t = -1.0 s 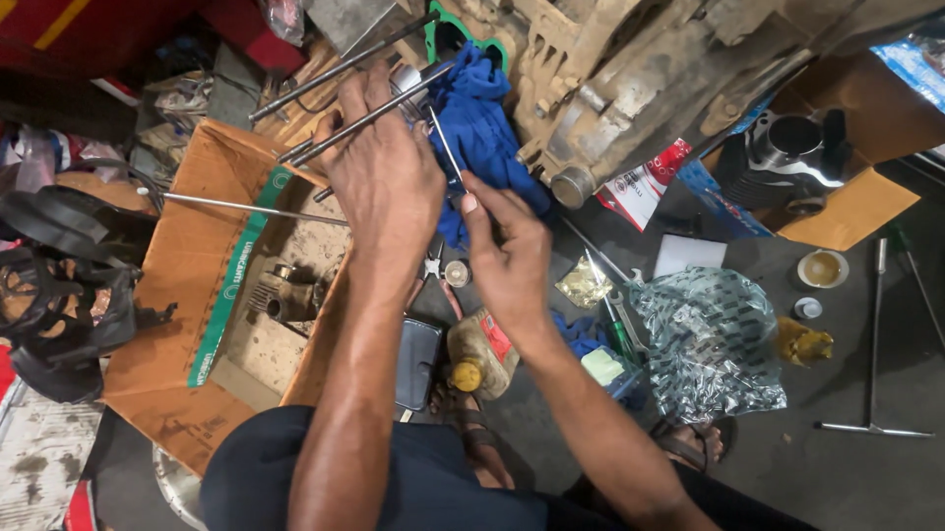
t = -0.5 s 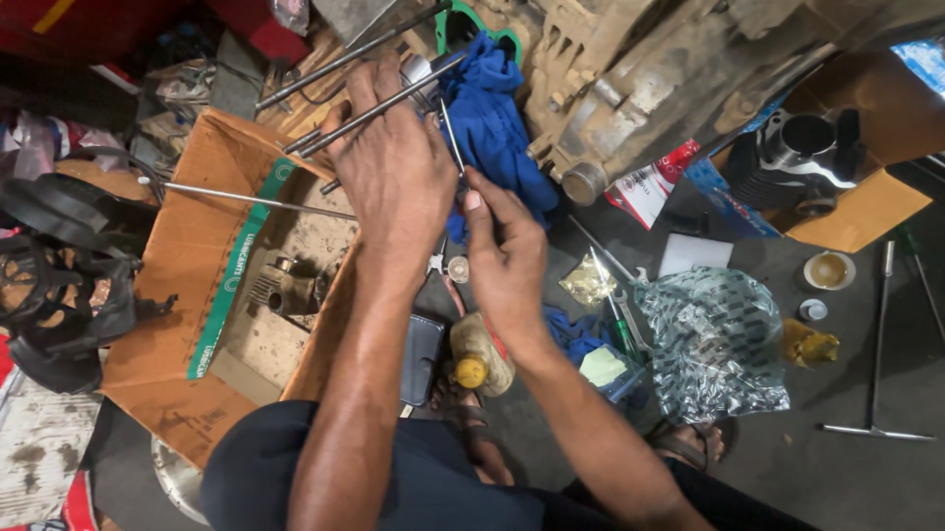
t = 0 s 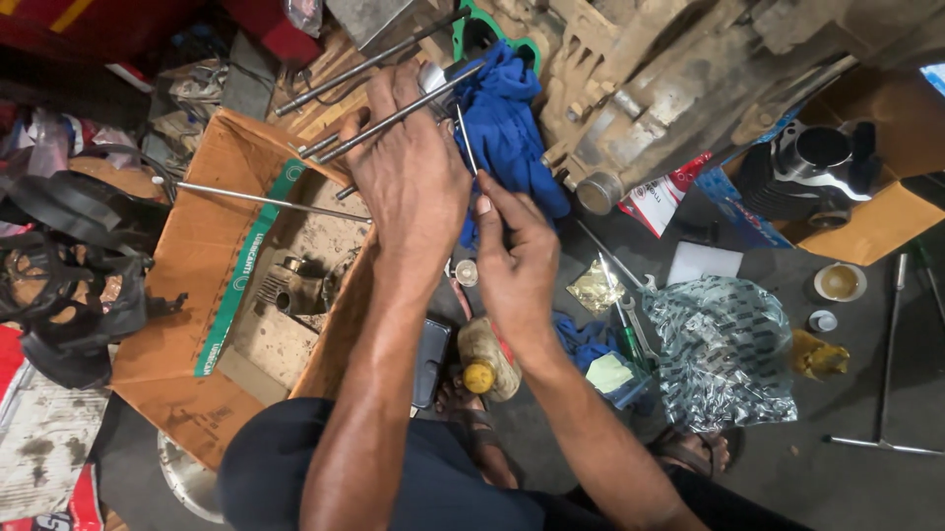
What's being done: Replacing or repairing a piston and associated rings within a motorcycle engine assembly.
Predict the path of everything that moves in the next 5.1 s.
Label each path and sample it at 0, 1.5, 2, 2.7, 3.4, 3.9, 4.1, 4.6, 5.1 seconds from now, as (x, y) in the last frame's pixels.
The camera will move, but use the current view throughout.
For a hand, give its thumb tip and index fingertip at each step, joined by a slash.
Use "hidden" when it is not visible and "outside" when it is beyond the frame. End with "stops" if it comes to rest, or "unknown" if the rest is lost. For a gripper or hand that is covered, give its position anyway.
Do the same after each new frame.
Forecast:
green-handled screwdriver: (474, 170) (486, 178) (492, 160) (491, 163) (493, 160) (493, 164) stops
right hand: (482, 199)/(482, 171) (496, 198)/(485, 172) (503, 185)/(490, 159) (500, 190)/(494, 159) (508, 190)/(504, 163) (507, 196)/(502, 171) (505, 197)/(501, 170) (502, 202)/(499, 173) (499, 204)/(497, 174)

